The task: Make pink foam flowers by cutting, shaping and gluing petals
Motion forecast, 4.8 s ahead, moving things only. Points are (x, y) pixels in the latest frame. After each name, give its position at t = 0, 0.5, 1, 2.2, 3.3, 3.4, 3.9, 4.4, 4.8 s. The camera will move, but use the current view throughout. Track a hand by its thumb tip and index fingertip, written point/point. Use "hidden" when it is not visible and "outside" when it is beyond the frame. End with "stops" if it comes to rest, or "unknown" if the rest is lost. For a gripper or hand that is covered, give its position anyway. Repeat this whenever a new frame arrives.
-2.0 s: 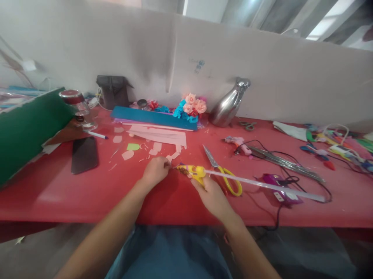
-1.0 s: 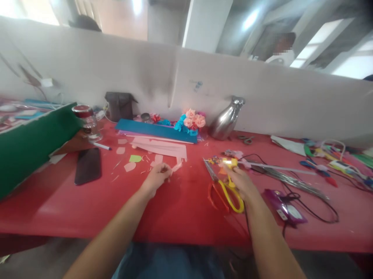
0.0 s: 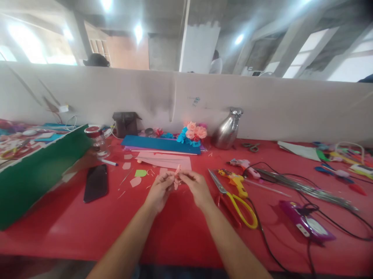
right hand: (180, 173)/(177, 173) (179, 173)/(176, 176) (179, 173)/(178, 172) (177, 175)/(177, 175) (178, 181)/(176, 181) stops

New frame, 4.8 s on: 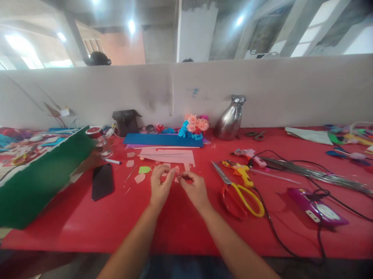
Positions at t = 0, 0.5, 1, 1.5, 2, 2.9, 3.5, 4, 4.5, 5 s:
small rolled pink foam flower bud: (177, 170) (176, 171) (177, 170) (182, 168) (179, 172) (150, 168) (105, 184) (126, 177) (151, 169) (152, 169)
left hand: (173, 170)/(174, 175) (173, 171)/(175, 176) (171, 170)/(174, 171) (166, 165)/(166, 168) (180, 176)/(180, 174) (155, 171)/(152, 175) (105, 187)/(111, 183) (130, 176)/(133, 177) (168, 168)/(165, 172) (168, 172)/(167, 174)
right hand: (179, 176)/(177, 177) (178, 177)/(175, 179) (178, 175)/(177, 177) (182, 172)/(180, 171) (180, 174)/(180, 167) (188, 168)/(187, 166) (189, 168)/(188, 168) (193, 160)/(192, 165) (183, 165)/(182, 172) (185, 167)/(184, 170)

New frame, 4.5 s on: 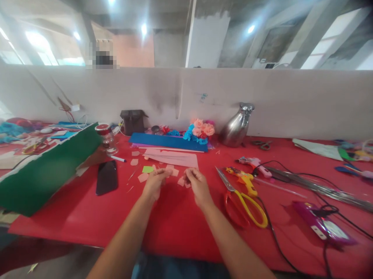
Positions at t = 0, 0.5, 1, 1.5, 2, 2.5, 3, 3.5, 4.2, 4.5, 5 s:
small rolled pink foam flower bud: (156, 169) (157, 169) (161, 171) (165, 172) hidden hidden hidden hidden (155, 177) stops
pink foam petal: (143, 177) (143, 177) (143, 177) (143, 177) (143, 177) (143, 177) (145, 175) (169, 176) (170, 179) stops
pink foam petal: (181, 181) (181, 181) (181, 181) (180, 181) (183, 181) (169, 167) (166, 167) hidden hidden hidden hidden
pink foam petal: hidden hidden hidden (168, 174) (135, 163) (132, 162) hidden hidden hidden hidden hidden
left hand: (172, 169)/(169, 173) (173, 173)/(170, 175) (169, 175)/(166, 177) (172, 173)/(172, 176) (149, 162)/(149, 163) (138, 165)/(139, 167) (148, 173)/(144, 178) (174, 177)/(172, 173) (168, 177)/(166, 180) stops
right hand: (188, 168)/(186, 174) (189, 170)/(188, 173) (187, 176)/(188, 181) (181, 180)/(183, 177) (187, 177)/(186, 173) (170, 174)/(169, 171) (170, 168)/(170, 166) (171, 175)/(171, 175) (177, 174)/(176, 176) (173, 179)/(173, 182) (173, 180)/(172, 183)

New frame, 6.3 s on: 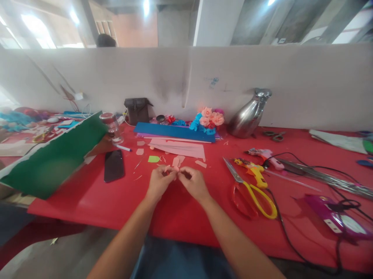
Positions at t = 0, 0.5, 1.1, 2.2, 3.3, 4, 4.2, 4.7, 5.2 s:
right hand: (179, 173)/(177, 177) (179, 174)/(176, 176) (180, 171)/(178, 174) (181, 163)/(181, 166) (180, 165)/(180, 169) (180, 166)/(179, 169) (180, 166)/(179, 168) (182, 165)/(181, 163) (181, 165)/(179, 164)

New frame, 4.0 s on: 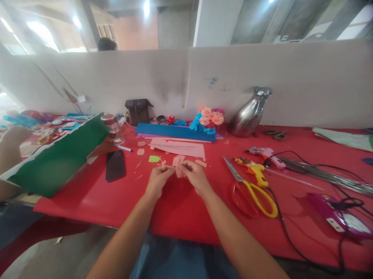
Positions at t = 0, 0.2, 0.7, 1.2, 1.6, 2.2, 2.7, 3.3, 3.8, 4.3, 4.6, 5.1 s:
pink foam petal: (180, 170) (179, 170) (180, 169) (180, 169) (180, 169) (179, 169) (179, 166) (179, 167) (177, 167) (175, 165) (165, 166) (172, 166)
pink foam petal: hidden hidden hidden hidden hidden hidden hidden hidden hidden hidden (174, 171) (190, 166)
left hand: (176, 168)/(176, 170) (175, 168)/(175, 170) (174, 165)/(175, 169) (176, 169)/(177, 171) (175, 168)/(176, 171) (176, 168)/(177, 171) (173, 167)/(173, 169) (177, 168)/(176, 169) (173, 169)/(172, 170) (172, 166)/(172, 169) (163, 160)/(162, 163) (169, 166)/(166, 169)
right hand: (179, 165)/(179, 168) (180, 165)/(178, 168) (182, 164)/(181, 163) (181, 164)/(179, 163) (181, 165)/(179, 163) (180, 165)/(179, 163) (184, 164)/(183, 161) (182, 164)/(181, 161) (181, 165)/(180, 162) (180, 168)/(179, 157) (179, 168)/(176, 168) (190, 163)/(186, 158)

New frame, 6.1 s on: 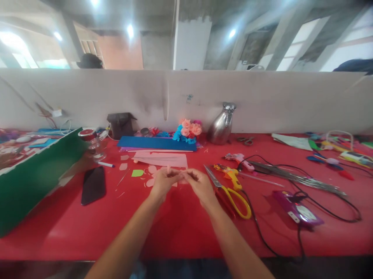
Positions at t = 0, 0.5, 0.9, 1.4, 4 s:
pink foam petal: (178, 174) (180, 174) (162, 170) (175, 180) (169, 174)
left hand: (186, 175)/(184, 174) (183, 175)/(180, 177) (166, 166)/(161, 170) (177, 178)/(176, 179) unknown
right hand: (184, 172)/(182, 174) (183, 173)/(182, 176) (198, 169)/(197, 178) (163, 191)/(161, 177) (169, 170)/(162, 168)

